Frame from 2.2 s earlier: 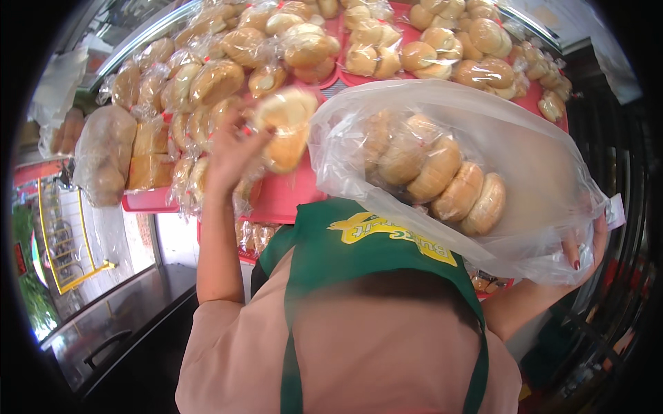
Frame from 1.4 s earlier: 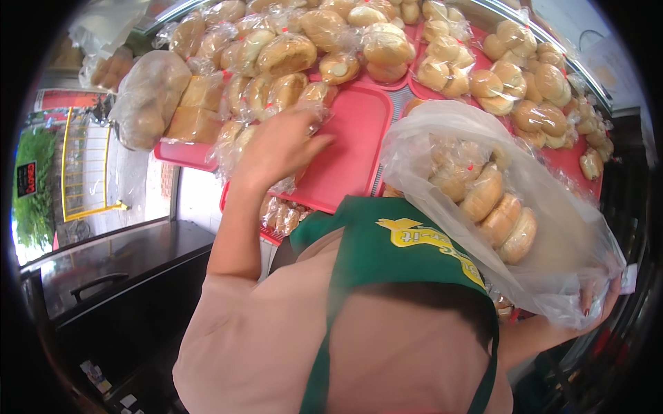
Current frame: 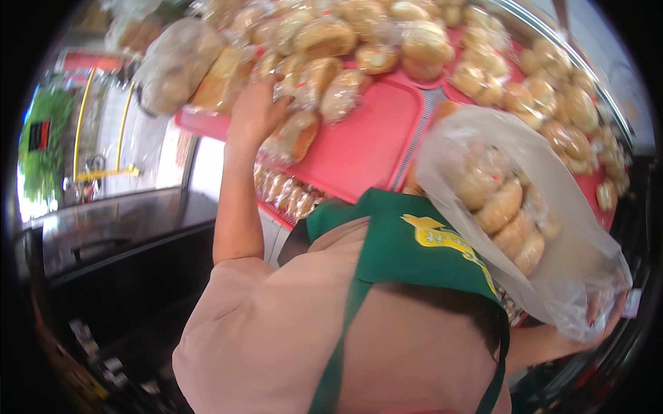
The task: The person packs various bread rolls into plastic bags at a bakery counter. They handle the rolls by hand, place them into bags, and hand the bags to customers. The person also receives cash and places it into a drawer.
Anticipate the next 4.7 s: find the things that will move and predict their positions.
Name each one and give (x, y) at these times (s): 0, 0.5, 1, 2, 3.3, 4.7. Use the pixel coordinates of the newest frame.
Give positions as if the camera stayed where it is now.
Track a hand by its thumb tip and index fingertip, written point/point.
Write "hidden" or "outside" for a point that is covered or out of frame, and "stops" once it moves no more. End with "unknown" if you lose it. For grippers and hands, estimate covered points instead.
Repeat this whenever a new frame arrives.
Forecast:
translucent plastic carrier bag of rolls: (518, 223) (527, 215) (524, 213) (561, 293) (529, 261) (583, 275)
purple banknote: (631, 303) (640, 283) (635, 292) (616, 312) (597, 353) hidden
wrapped pack of golden rolls: (294, 137) (294, 137) (298, 131) (541, 250) hidden hidden
left hand: (297, 99)/(287, 77) (282, 153)/(267, 125) (273, 131)/(256, 122) (561, 187)/(571, 158) (536, 270)/(539, 271) unknown
right hand: (604, 312)/(622, 289) (614, 298)/(631, 264) (607, 300)/(624, 277) (608, 299)/(611, 277) (586, 337)/(593, 319) unknown

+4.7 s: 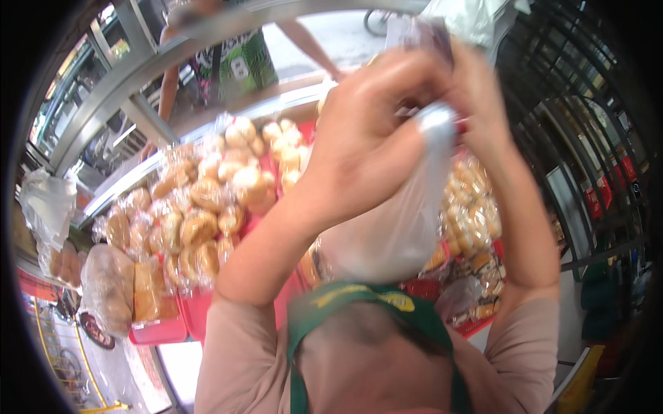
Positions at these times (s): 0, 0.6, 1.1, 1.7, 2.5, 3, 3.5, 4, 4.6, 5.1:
translucent plastic carrier bag of rolls: (388, 212) (362, 229) (355, 241) (359, 233) (367, 228) (349, 227) (356, 220) (352, 221) (360, 223) (361, 218)
purple banknote: (423, 39) (413, 160) (371, 250) (445, 191) (414, 243) (422, 211) (413, 215) (412, 223) (435, 209) (432, 214)
left hand: (445, 127)/(447, 111) (370, 171)/(381, 170) (360, 232)/(378, 199) (398, 232)/(407, 224) (339, 235)/(338, 228) (386, 267)/(393, 257) (394, 214)/(397, 207) (406, 218)/(408, 186) (396, 234)/(401, 218) (402, 232)/(399, 224)
right hand: (414, 82)/(417, 67) (382, 187)/(377, 163) (383, 247)/(377, 233) (415, 194)/(417, 190) (411, 244)/(406, 234) (405, 233)/(403, 225) (399, 223)/(402, 211) (410, 221)/(415, 211) (418, 224)/(419, 216) (412, 229)/(414, 221)

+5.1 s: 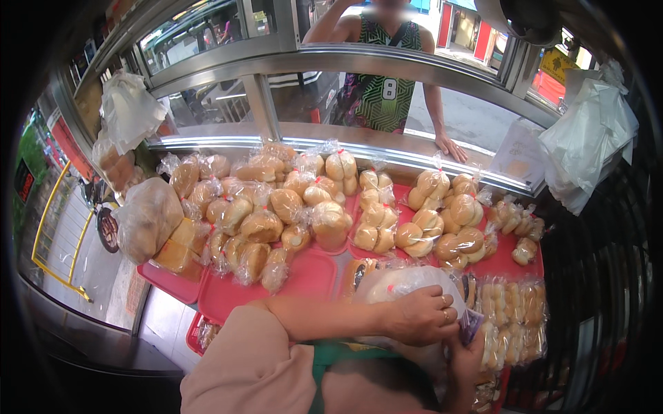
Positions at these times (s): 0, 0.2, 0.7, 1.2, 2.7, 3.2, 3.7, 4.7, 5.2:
translucent plastic carrier bag of rolls: (412, 302) (418, 304) (421, 316) (456, 268) hidden hidden hidden hidden hidden
purple banknote: (470, 326) (451, 341) (498, 324) hidden (465, 253) (403, 245) (386, 256) (367, 272) (335, 289)
wrapped pale ridged bread: (235, 215) (235, 215) (235, 215) (235, 215) (235, 215) (235, 215) (295, 274) (252, 278) (252, 278)
wrapped brown oval loaf: (261, 227) (261, 227) (261, 227) (261, 227) (261, 227) (269, 229) (220, 247) stops
wrapped oblong bread roll: (219, 249) (219, 249) (219, 249) (219, 249) (219, 249) (219, 249) (219, 249) (208, 286) (211, 292)
left hand: (439, 331)/(441, 324) (423, 324)/(428, 318) (432, 314)/(442, 304) (458, 232)/(477, 220) (228, 198)/(220, 183) (271, 234)/(265, 210) (317, 299)/(325, 283) (213, 293)/(199, 275) (239, 273)/(242, 257)
right hand: (448, 330)/(453, 324) (438, 342)/(443, 335) (483, 320)/(479, 319) (445, 269)/(434, 254) (470, 223)/(455, 224) (398, 243)/(389, 250) (373, 262)/(367, 264) (356, 281)/(353, 280) (324, 301)/(323, 298)

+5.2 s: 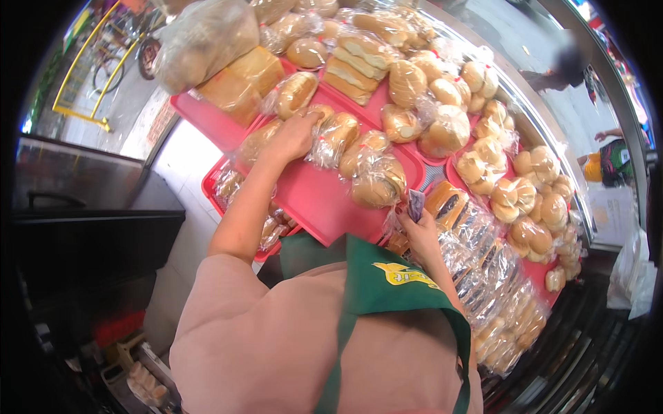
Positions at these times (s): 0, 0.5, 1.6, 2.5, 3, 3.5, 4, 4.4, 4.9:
purple banknote: (415, 205) (408, 182) (421, 202) (426, 192) (430, 194) (445, 206) (452, 226) (479, 265) (497, 304)
wrapped brown oval loaf: (295, 93) (295, 93) (295, 93) (295, 93) (295, 93) (315, 97) (293, 100) stops
wrapped oblong bread roll: (259, 143) (259, 143) (259, 143) (259, 143) (278, 164) (284, 161) (284, 161) (284, 161) hidden
wrapped round golden bread: (401, 122) (409, 125) (395, 192) (403, 176) (405, 181) stops
wrapped tan oval bread: (407, 83) (407, 83) (410, 109) (305, 182) (315, 184) stops
wrapped cluster of round buns: (444, 130) (444, 130) (444, 130) (444, 130) (444, 130) (444, 130) (448, 133) (466, 128) (458, 118)
left hand: (307, 132)/(318, 114) (405, 138)/(406, 111) (413, 99)/(407, 84) (359, 163)/(356, 154) (281, 128)/(272, 132) (320, 102)/(318, 84) (440, 149)/(441, 106) (467, 141)/(479, 131) (444, 118)/(448, 93)
right hand: (397, 211)/(395, 206) (396, 185)/(390, 185) (403, 208)/(402, 204) (407, 199)/(408, 197) (409, 200)/(412, 197) (424, 212)/(426, 205) (435, 227)/(427, 214) (466, 261)/(455, 249) (494, 294)/(484, 283)

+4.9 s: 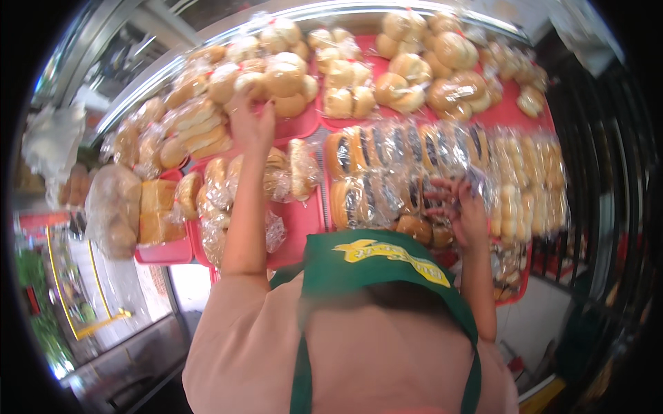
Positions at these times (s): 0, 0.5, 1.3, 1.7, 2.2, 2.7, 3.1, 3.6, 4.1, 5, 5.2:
purple banknote: (476, 184) (426, 202) (463, 328) (471, 386) (494, 380) (545, 362) (576, 346) (600, 325) (616, 309) (629, 276) (629, 277)
left hand: (273, 100)/(254, 82) (418, 203)/(433, 182) (463, 326)/(465, 332) (473, 385)/(476, 389) (502, 378)/(504, 381) (549, 358)/(549, 360) (578, 343)/(581, 342) (600, 323)/(600, 321) (616, 307)/(617, 307) (630, 275)/(630, 274) (630, 276)/(630, 275)
right hand: (460, 180)/(446, 178) (413, 213)/(422, 201) (452, 322)/(455, 315) (463, 381)/(466, 375) (495, 378)/(496, 378) (545, 364)/(546, 362) (579, 348)/(578, 347) (599, 330)/(598, 330) (613, 316)/(613, 315) (629, 292)/(629, 290) (630, 293)/(630, 291)

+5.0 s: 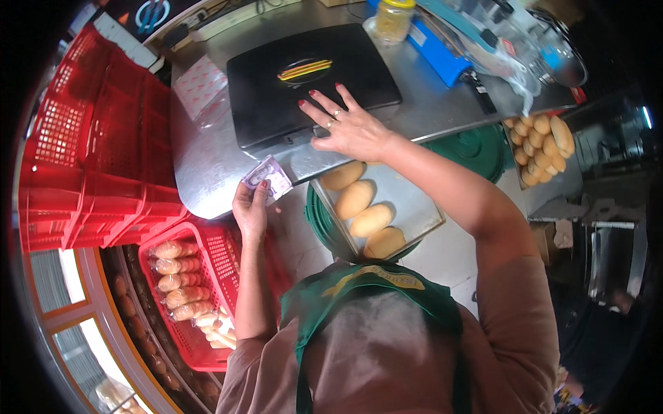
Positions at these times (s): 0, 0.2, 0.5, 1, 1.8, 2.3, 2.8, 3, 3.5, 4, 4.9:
purple banknote: (267, 181) (269, 183) (262, 160) (294, 42) hidden hidden hidden hidden hidden hidden hidden
black cash box with hinged lid: (311, 88) (307, 82) (294, 63) (306, 53) (357, 40) (408, 117) (414, 187) (414, 187) (414, 187) hidden hidden
left hand: (263, 183)/(262, 176) (264, 184)/(263, 175) (254, 162)/(254, 154) (280, 41)/(276, 41) (284, 55)/(273, 47) (355, 188)/(351, 180) (416, 281)/(419, 279) (457, 323)/(461, 323) (479, 373)/(483, 369) (498, 396)/(504, 391) (512, 366)/(516, 356)
right hand: (327, 141)/(318, 140) (328, 139)/(320, 137) (307, 53)/(291, 53) outside (230, 13)/(234, 7) (277, 105)/(276, 99) (414, 273)/(412, 272) (423, 354)/(430, 350) outside outside outside

